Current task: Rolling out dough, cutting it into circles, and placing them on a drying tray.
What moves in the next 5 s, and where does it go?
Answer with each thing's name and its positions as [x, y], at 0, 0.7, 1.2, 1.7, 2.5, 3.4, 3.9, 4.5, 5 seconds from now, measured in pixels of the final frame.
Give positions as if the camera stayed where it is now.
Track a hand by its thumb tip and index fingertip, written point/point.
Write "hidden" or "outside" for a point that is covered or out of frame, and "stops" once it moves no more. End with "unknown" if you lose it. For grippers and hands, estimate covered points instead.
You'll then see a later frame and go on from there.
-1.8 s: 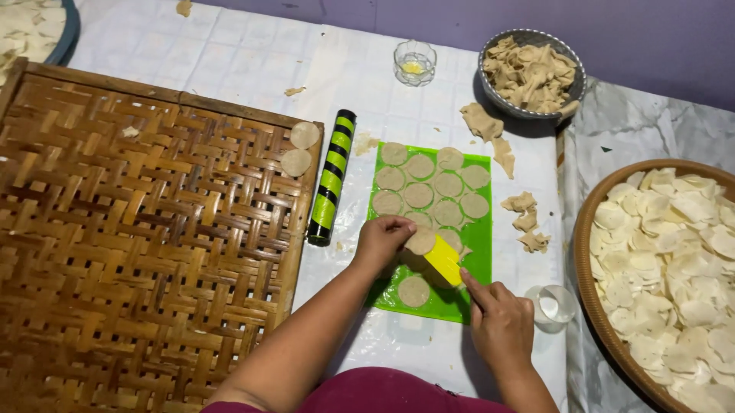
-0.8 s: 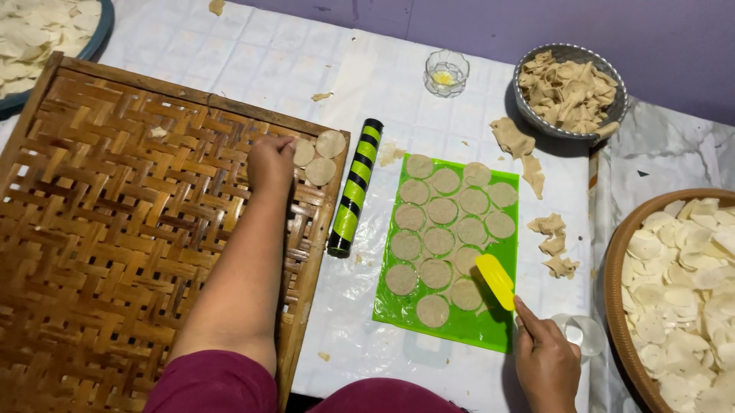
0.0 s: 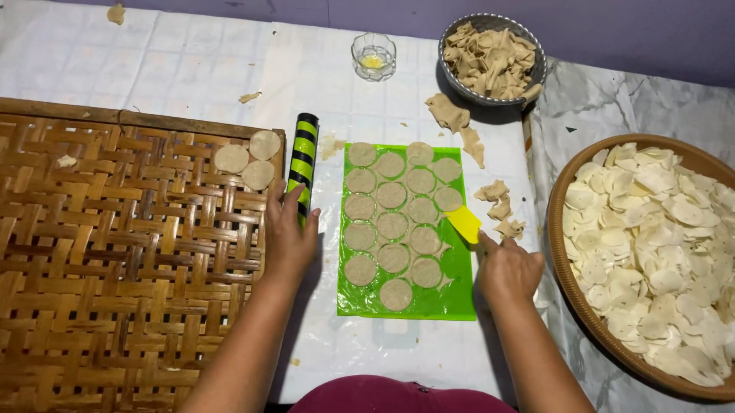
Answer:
yellow spatula: [464, 224] [410, 247] [407, 242] [414, 246] [466, 197] [462, 170] [398, 236] [378, 242] [393, 249]
dough circle: [448, 198] [381, 230] [239, 196] [229, 184] [225, 178] stops
dough circle: [447, 169] [447, 169] [447, 169] [447, 169] [447, 169] [446, 156] [367, 230] [329, 238] [259, 208]
left hand: [317, 213]/[302, 186] [363, 217]/[374, 227] [244, 196]/[242, 190] [219, 183]/[219, 177] [288, 193]/[271, 170] [330, 214]/[319, 191] [355, 217]/[365, 218] [323, 232]/[324, 227] [252, 203]/[252, 202]
right hand: [486, 252]/[478, 236] [451, 282]/[432, 256] [444, 277]/[432, 255] [451, 283]/[437, 257] [491, 229]/[484, 211] [484, 201]/[474, 183] [445, 262]/[419, 239] [424, 273]/[403, 247] [433, 276]/[419, 257]

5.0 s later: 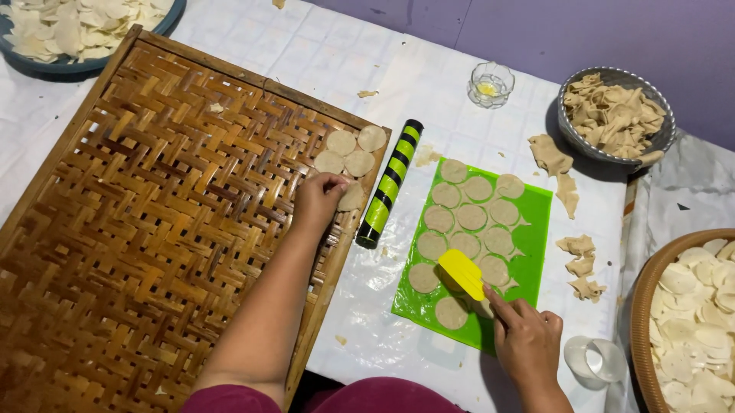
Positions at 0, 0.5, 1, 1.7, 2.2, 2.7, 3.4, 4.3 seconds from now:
yellow spatula: [462, 273] [478, 279] [544, 223] [544, 203] [529, 203] [542, 185] [454, 237] [452, 267]
dough circle: [350, 196] [341, 184] stops
dough circle: [510, 186] [510, 186] [510, 186] [510, 186] [510, 186] [526, 162] [422, 228] [332, 180]
left hand: [344, 190]/[344, 189] [330, 172]/[331, 177] [336, 178]/[333, 175] [322, 169]/[325, 157] [336, 177]/[340, 166] [369, 187]/[376, 177] [412, 222]/[411, 212] [318, 179]/[320, 152]
right hand: [496, 314]/[486, 290] [508, 323]/[501, 299] [564, 255]/[556, 239] [566, 242]/[560, 222] [565, 225]/[545, 218] [557, 220]/[559, 205] [494, 275]/[480, 246] [488, 304]/[479, 278]

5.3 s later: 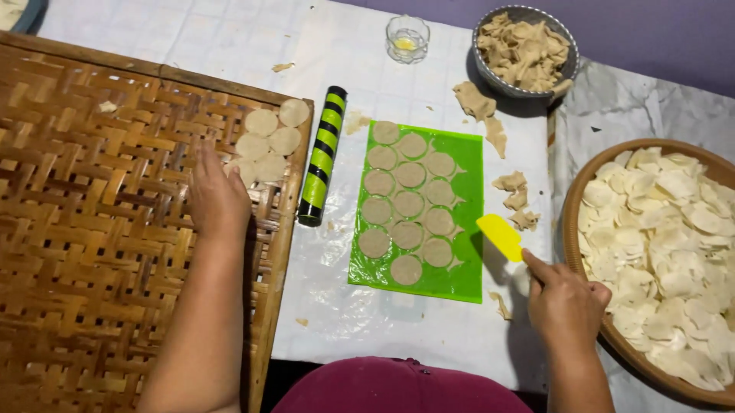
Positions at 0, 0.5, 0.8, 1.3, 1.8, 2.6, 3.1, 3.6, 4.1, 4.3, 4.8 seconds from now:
yellow spatula: [501, 236] [477, 252] [493, 230] [485, 200] [494, 176] [470, 178] [482, 183] [490, 183] [475, 170] [488, 160] [462, 199]
dough circle: [441, 164] [441, 164] [441, 164] [441, 164] [441, 164] [441, 164] [441, 164] [441, 164] [454, 154] [472, 142] [431, 180]
left hand: [231, 173]/[206, 144] [353, 241]/[351, 217] [356, 244]/[353, 221] [363, 245]/[355, 220] [371, 244]/[360, 220] [373, 244]/[365, 221] [373, 244]/[365, 222] [373, 244]/[364, 222] [373, 243]/[364, 221] [370, 241]/[365, 219] [414, 201]/[417, 174]
right hand: [536, 279]/[528, 255] [506, 286]/[494, 271] [515, 267]/[510, 250] [505, 234]/[497, 217] [519, 208]/[506, 194] [496, 208]/[486, 199] [503, 210]/[496, 204] [521, 209]/[501, 197] [496, 198]/[487, 184] [509, 196]/[502, 179] [496, 244]/[484, 218]

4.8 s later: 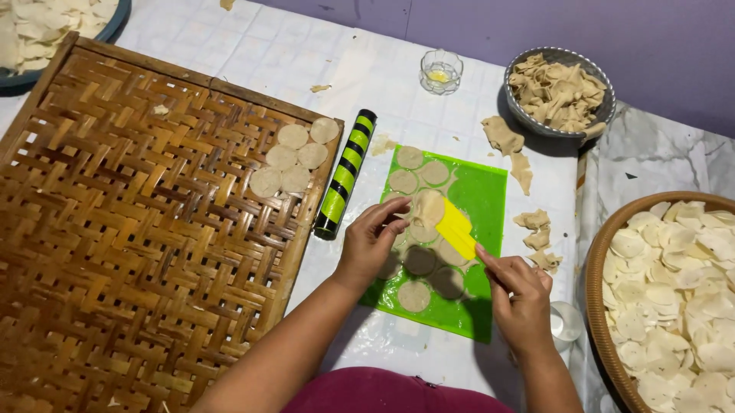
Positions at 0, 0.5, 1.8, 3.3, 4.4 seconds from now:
yellow spatula: [456, 229] [453, 232] [418, 274] [365, 261] [404, 251]
dough circle: [428, 208] [426, 210] [389, 259] [328, 246] [237, 159]
left hand: [405, 226]/[409, 200] [407, 225]/[410, 219] [352, 251]/[380, 267] [321, 242]/[325, 218] [219, 161]/[208, 125]
right hand: [488, 279]/[476, 251] [485, 282]/[473, 255] [461, 325]/[441, 295] [404, 297]/[402, 249] [435, 295]/[441, 258]

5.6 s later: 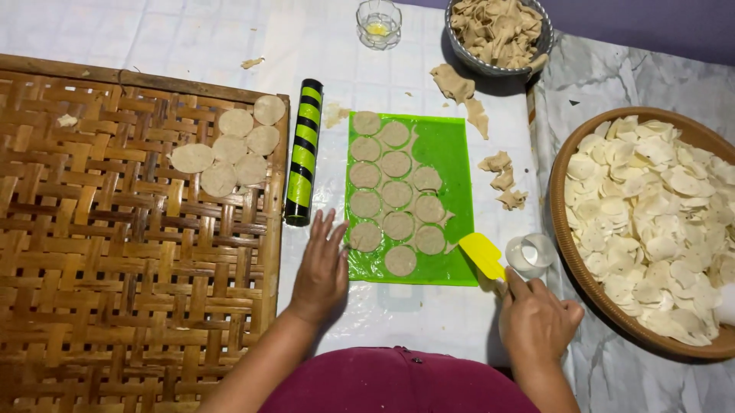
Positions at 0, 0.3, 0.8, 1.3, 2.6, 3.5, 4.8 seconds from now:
yellow spatula: [483, 256] [457, 270] [447, 257] [427, 262] [451, 207] [435, 152] [453, 154]
dough circle: [430, 240] [430, 240] [425, 235] [381, 237] [199, 187] stops
left hand: [343, 253]/[346, 220] [356, 268]/[362, 240] [363, 256]/[365, 232] [383, 243]/[384, 238] [183, 182]/[180, 179] [350, 258]/[351, 240] [351, 258]/[356, 247]
right hand: [507, 289]/[511, 269] [485, 299]/[488, 281] [475, 284]/[470, 267] [458, 292]/[457, 275] [482, 238]/[480, 223] [462, 173]/[456, 162] [488, 159]/[480, 155]

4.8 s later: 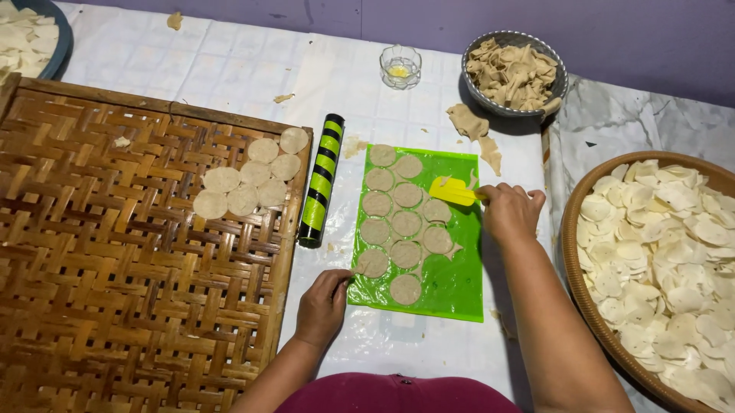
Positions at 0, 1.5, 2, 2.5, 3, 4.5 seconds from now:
yellow spatula: [454, 192] [505, 239] [503, 237] [488, 244] [474, 274] [435, 227]
left hand: [345, 286]/[350, 276] [430, 213]/[433, 196] [423, 243]/[425, 221] [417, 253]/[411, 247] [418, 255]/[412, 250] [355, 261]/[359, 256]
right hand: [488, 199]/[481, 195] [539, 273]/[536, 255] [537, 272]/[533, 254] [522, 276]/[520, 260] [516, 295]/[500, 283] [464, 259]/[463, 253]

